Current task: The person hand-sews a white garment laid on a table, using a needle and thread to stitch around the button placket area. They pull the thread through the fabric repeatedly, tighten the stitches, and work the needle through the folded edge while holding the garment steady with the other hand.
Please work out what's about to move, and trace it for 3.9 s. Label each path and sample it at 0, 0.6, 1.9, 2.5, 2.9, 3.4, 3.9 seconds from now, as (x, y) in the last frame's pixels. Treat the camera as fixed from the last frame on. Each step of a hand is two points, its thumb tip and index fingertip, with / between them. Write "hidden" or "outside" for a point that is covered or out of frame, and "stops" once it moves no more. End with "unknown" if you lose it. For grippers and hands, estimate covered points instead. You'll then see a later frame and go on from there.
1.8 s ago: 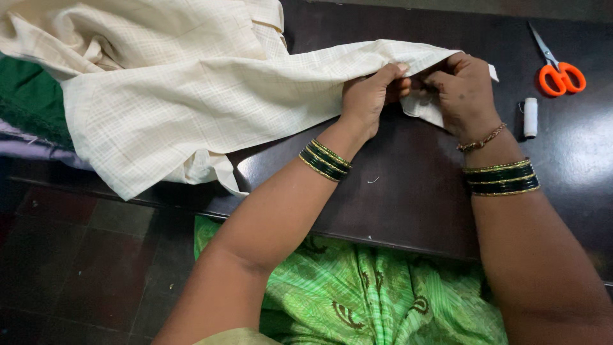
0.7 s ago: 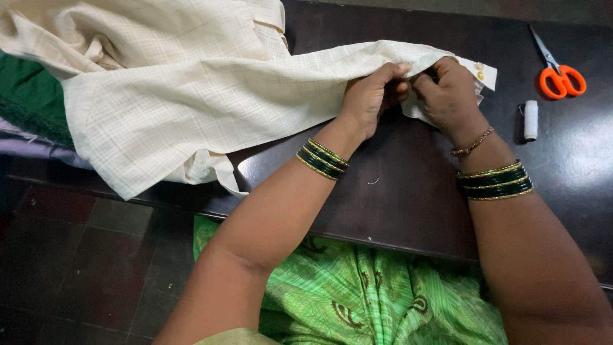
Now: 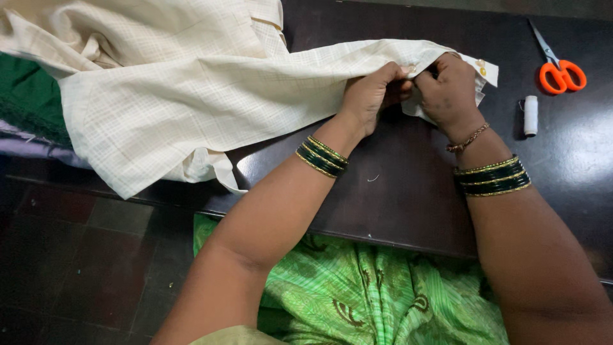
right hand: (414, 69)/(411, 63) (412, 72)/(409, 69) (415, 72)/(414, 70) (406, 85)/(405, 80) (406, 87)/(406, 84) (407, 83)/(406, 82) (411, 71)/(412, 78)

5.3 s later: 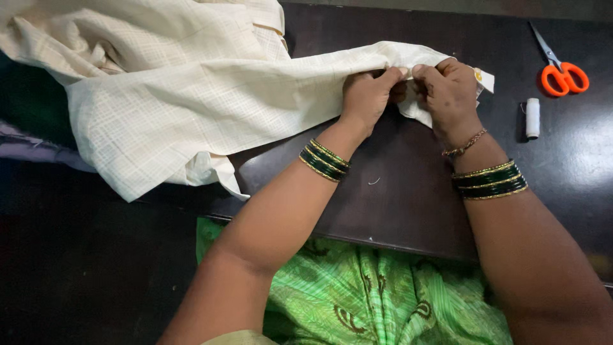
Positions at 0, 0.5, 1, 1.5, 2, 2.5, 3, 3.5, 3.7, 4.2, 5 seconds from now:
sewing needle with white thread: (410, 78) hidden hidden hidden hidden hidden (412, 88) (424, 97) (446, 86) (424, 67) (405, 76)
right hand: (418, 68)/(414, 73) (419, 84)/(412, 87) (416, 81)/(413, 74) (415, 80)/(416, 70) (411, 83)/(412, 81) (411, 79)/(412, 79) (417, 94)/(417, 88) (435, 105)/(431, 102) (455, 88)/(453, 83) (429, 63)/(428, 61) (409, 75)/(416, 73)

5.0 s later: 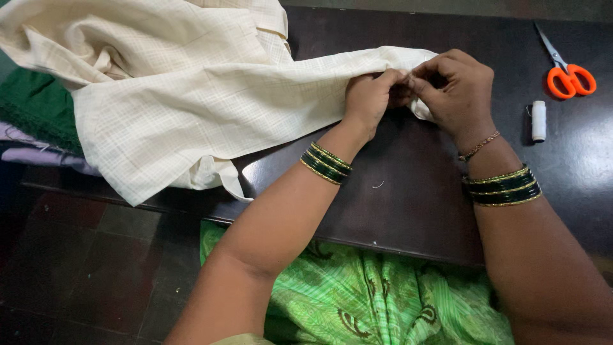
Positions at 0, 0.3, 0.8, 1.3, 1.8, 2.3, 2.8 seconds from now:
sewing needle with white thread: (409, 79) (408, 79) (408, 79) (420, 80) (445, 77) (430, 83) (407, 79)
left hand: (401, 72)/(409, 80) (399, 74)/(406, 81) (402, 76)/(409, 83) (400, 72)/(405, 78) (399, 70)/(402, 74) (394, 65)/(399, 70) (397, 68)/(404, 73)
right hand: (413, 78)/(419, 76) (411, 78)/(419, 75) (412, 79)/(418, 73) (430, 70)/(429, 64) (458, 52)/(449, 51) (441, 81)/(431, 80) (409, 79)/(406, 80)

